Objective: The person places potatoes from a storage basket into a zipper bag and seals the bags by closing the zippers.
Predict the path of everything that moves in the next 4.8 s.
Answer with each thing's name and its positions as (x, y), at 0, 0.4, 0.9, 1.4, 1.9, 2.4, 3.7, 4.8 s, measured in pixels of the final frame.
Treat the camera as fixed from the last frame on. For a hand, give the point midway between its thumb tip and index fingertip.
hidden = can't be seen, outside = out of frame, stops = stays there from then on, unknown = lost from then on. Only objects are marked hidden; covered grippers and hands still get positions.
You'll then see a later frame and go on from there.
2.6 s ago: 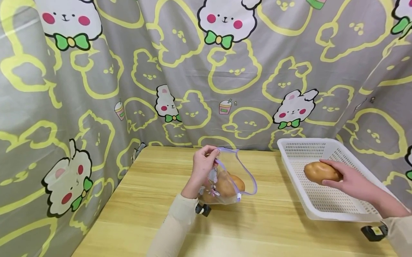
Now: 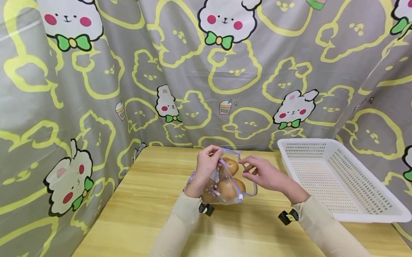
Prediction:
clear printed zipper bag with purple seal: (223, 181) (223, 180) (222, 177) (223, 170) (225, 179) (230, 174) (236, 173) (234, 170)
brown potato: (230, 167) (228, 167) (225, 165) (221, 158) hidden hidden hidden hidden
left hand: (223, 151) (221, 150) (220, 147) (215, 142) (213, 142) (211, 145) (206, 150) (218, 145)
right hand: (241, 170) (240, 170) (238, 184) (241, 179) (252, 158) (258, 150) (270, 151) (270, 146)

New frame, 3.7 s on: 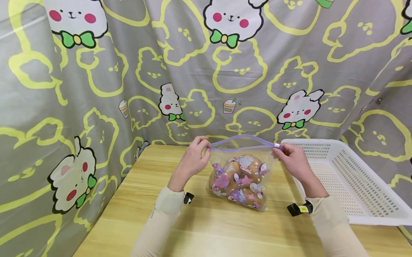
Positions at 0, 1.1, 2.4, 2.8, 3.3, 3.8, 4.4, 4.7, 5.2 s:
left hand: (210, 150) (222, 144) (273, 143) (274, 144) (272, 145) (270, 144) (265, 145) (256, 145) (240, 145)

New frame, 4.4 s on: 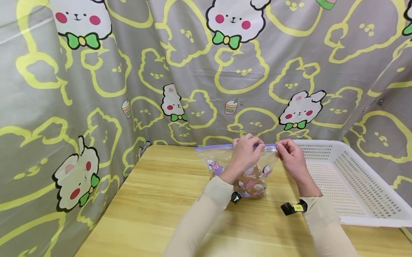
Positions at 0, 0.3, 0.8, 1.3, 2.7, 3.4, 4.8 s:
clear printed zipper bag with purple seal: (239, 171) (240, 171) (240, 171) (241, 171) (241, 172) (239, 179) (238, 175)
left hand: (266, 145) (258, 145) (242, 146) (227, 146) (203, 148) (203, 147) (216, 158)
right hand: (280, 146) (280, 146) (281, 148) (282, 148) (284, 149) (282, 150) (259, 157)

